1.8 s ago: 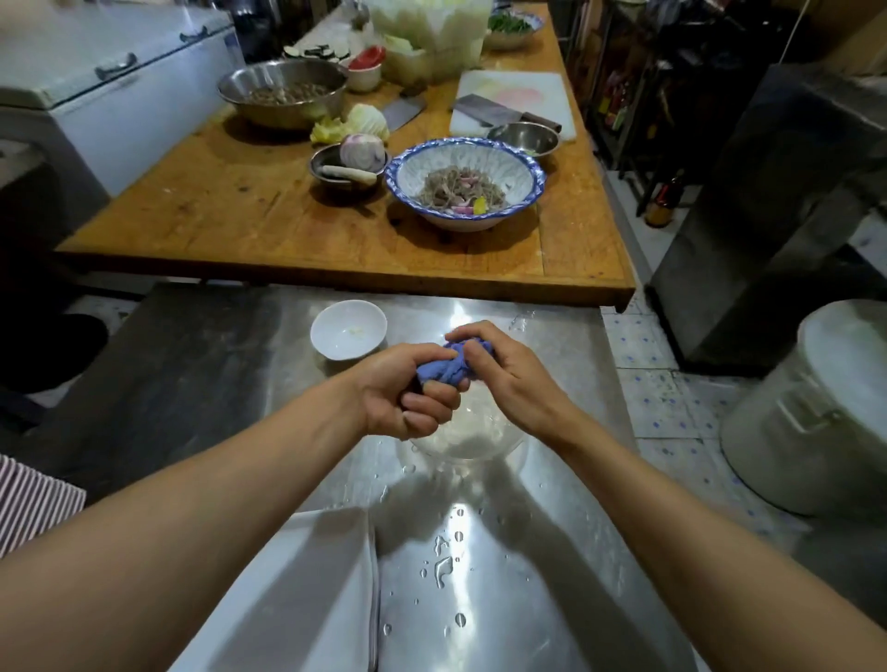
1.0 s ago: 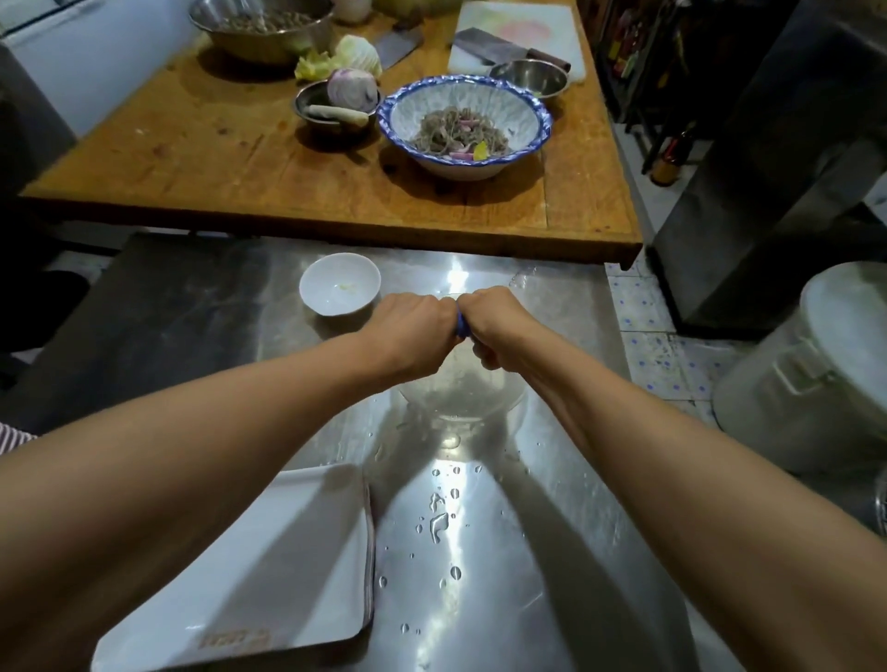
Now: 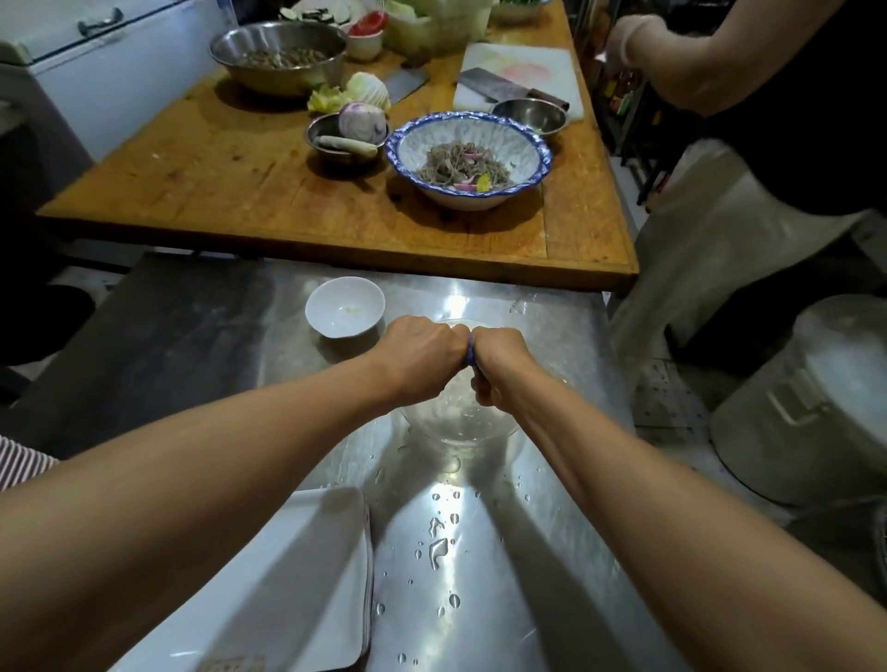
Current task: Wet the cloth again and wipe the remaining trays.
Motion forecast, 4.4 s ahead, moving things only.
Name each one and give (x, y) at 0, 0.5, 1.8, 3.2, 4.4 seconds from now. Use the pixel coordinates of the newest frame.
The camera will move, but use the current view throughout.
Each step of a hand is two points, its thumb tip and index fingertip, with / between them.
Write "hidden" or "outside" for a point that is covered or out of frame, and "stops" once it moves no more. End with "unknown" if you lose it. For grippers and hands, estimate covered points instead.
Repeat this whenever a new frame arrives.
blue cloth: (471, 353) (474, 353) (496, 353) outside outside
left hand: (454, 342)/(451, 334) (437, 343)/(458, 326) (469, 384)/(475, 368) outside outside/(82, 641)
right hand: (475, 361)/(475, 357) (476, 364)/(473, 356) (500, 342)/(519, 332) outside outside

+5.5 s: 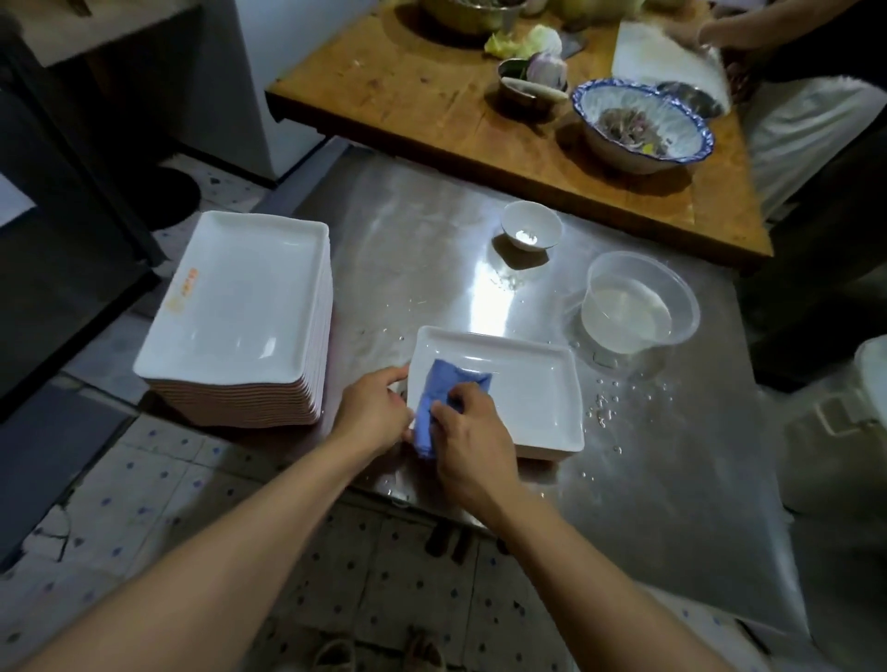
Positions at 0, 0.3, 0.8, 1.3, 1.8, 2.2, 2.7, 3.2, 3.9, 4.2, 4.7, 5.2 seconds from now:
blue cloth: (443, 399) (438, 348) (540, 357) (525, 379) (442, 395) (555, 422) (622, 433) (659, 455) (731, 346) (564, 180) (719, 189) (758, 369)
white rectangular tray with red underside: (496, 391) (496, 391) (496, 391) (496, 391) (496, 391) (496, 391) (491, 387) (497, 383) (518, 328) (458, 356) (483, 321) (556, 302)
left hand: (395, 411)/(414, 370) (402, 409)/(419, 370) (403, 403)/(405, 376) (411, 399)/(412, 375) (406, 399)/(419, 380) (410, 397)/(420, 361) (504, 426)/(495, 390) (503, 433)/(507, 430) (483, 306)/(485, 314) (392, 293)/(405, 304) (357, 252)/(383, 251) (508, 270)/(479, 216)
right hand: (435, 430)/(432, 413) (430, 369)/(431, 346) (534, 360)/(536, 347) (515, 403)/(509, 386) (440, 430)/(427, 410) (566, 453)/(551, 439) (641, 450)/(635, 456) (659, 467)/(660, 463) (703, 346)/(749, 334) (486, 252)/(546, 179) (627, 212)/(699, 192) (650, 355)/(794, 327)

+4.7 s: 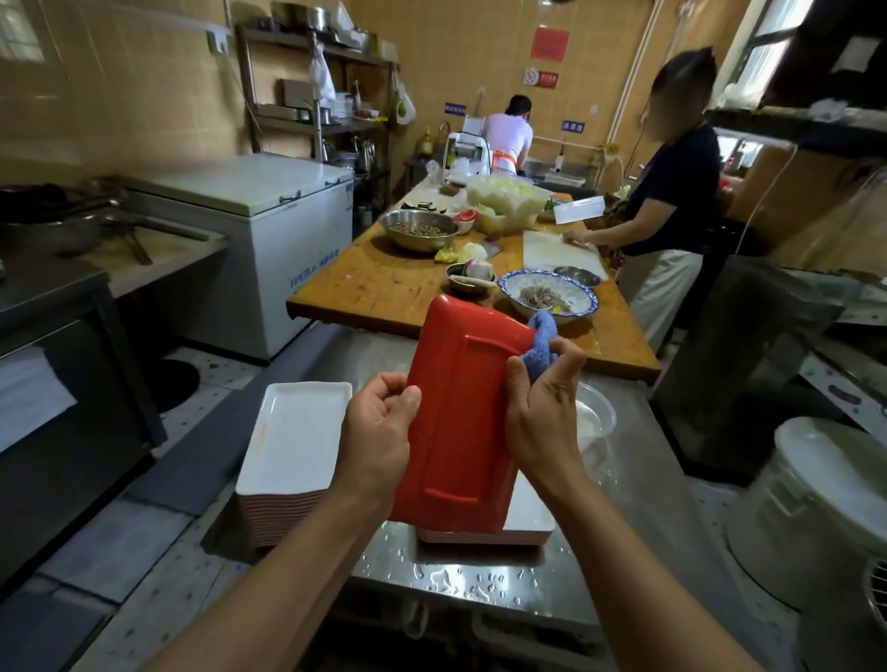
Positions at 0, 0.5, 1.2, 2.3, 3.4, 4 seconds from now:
blue cloth: (541, 344) (581, 410) (526, 343) (470, 431) (450, 422) (443, 438)
white rectangular tray with red underside: (464, 414) (506, 402) (510, 420) (485, 408) (324, 397) (292, 454)
left hand: (413, 381)/(423, 380) (471, 383)/(455, 363) (506, 412)/(498, 368) (441, 390)/(476, 411) (319, 422)/(313, 415) (289, 486)/(296, 473)
right hand: (511, 355)/(537, 345) (539, 412)/(587, 390) (520, 359)/(522, 355) (457, 465)/(447, 427) (461, 408)/(448, 406) (455, 423)/(443, 420)

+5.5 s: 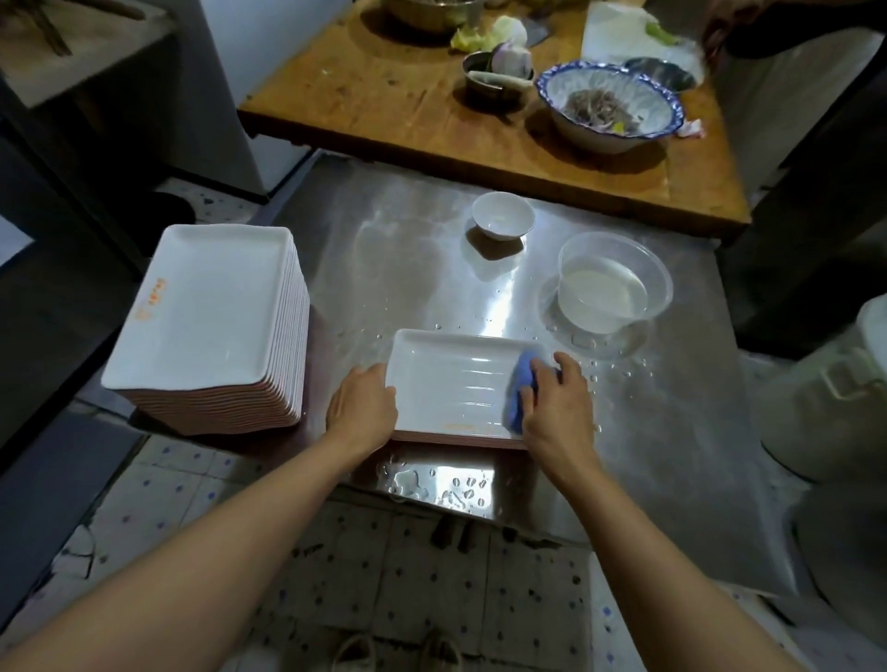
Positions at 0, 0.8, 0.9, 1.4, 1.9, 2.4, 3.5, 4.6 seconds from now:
blue cloth: (524, 387) (405, 356) (406, 374) (476, 417) (516, 355) (475, 408) (615, 446) (399, 157)
white rectangular tray with red underside: (468, 385) (468, 385) (468, 385) (468, 385) (468, 385) (468, 385) (473, 383) (404, 324)
left hand: (385, 383)/(387, 380) (390, 384)/(391, 375) (385, 384)/(393, 374) (392, 387)/(396, 363) (389, 388)/(399, 362) (385, 389)/(392, 369) (454, 447)/(467, 442) (330, 267)/(337, 264)
right hand: (532, 384)/(533, 371) (415, 366)/(411, 360) (415, 377)/(404, 369) (489, 421)/(472, 411) (520, 357)/(517, 350) (493, 435)/(462, 405) (621, 455)/(610, 460) (399, 121)/(427, 41)

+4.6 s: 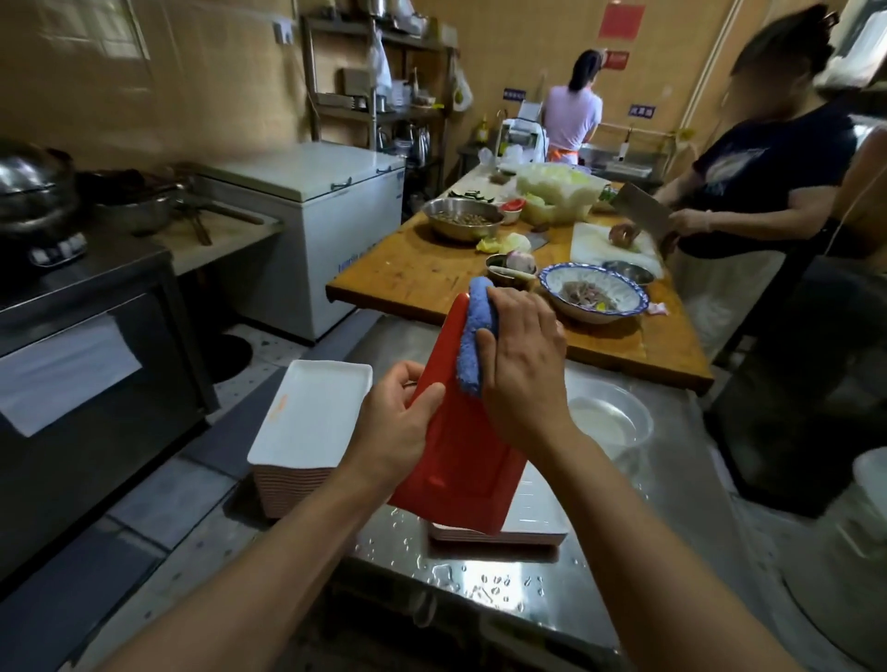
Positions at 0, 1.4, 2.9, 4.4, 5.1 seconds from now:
blue cloth: (477, 334) (605, 405) (461, 387) (443, 420) (469, 448)
white rectangular tray with red underside: (466, 418) (522, 405) (495, 384) (290, 422) (314, 412)
left hand: (440, 380)/(441, 379) (512, 386)/(519, 328) (440, 358)/(460, 368) (294, 433)/(314, 421) (323, 474)/(317, 442)
right hand: (481, 323)/(490, 291) (578, 408)/(596, 356) (440, 418)/(449, 362) (449, 395)/(441, 397) (477, 424)/(466, 431)

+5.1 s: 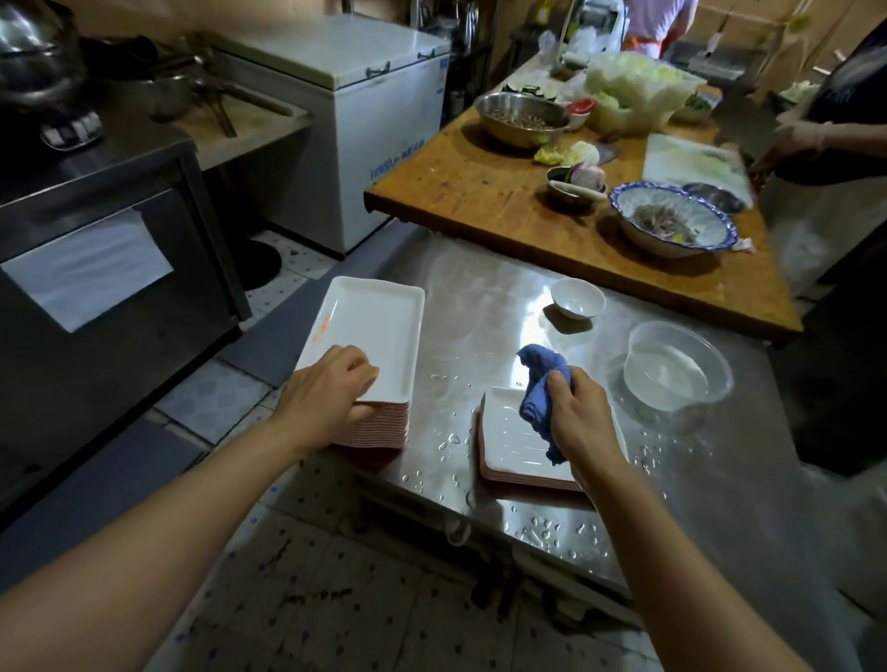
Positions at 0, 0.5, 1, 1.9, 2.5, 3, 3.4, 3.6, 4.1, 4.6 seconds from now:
blue cloth: (542, 396) (592, 418) (506, 412) (607, 454) (501, 447) (502, 423) (506, 456) (552, 466) (533, 440) (631, 488)
left hand: (375, 407)/(368, 372) (488, 426)/(475, 393) (490, 439)/(489, 404) (481, 450)/(485, 412) (482, 434)/(492, 415) (480, 430)/(491, 413) (494, 424)/(491, 411) (489, 434)/(486, 412) (488, 435)/(482, 414) (493, 433)/(472, 411)
right hand: (555, 371)/(539, 376) (603, 403)/(578, 410) (513, 403)/(515, 379) (609, 468)/(595, 455) (506, 459)/(494, 449) (504, 438)/(494, 414) (507, 472)/(496, 452) (570, 485)/(558, 487) (539, 459)/(528, 440) (649, 490)/(638, 484)

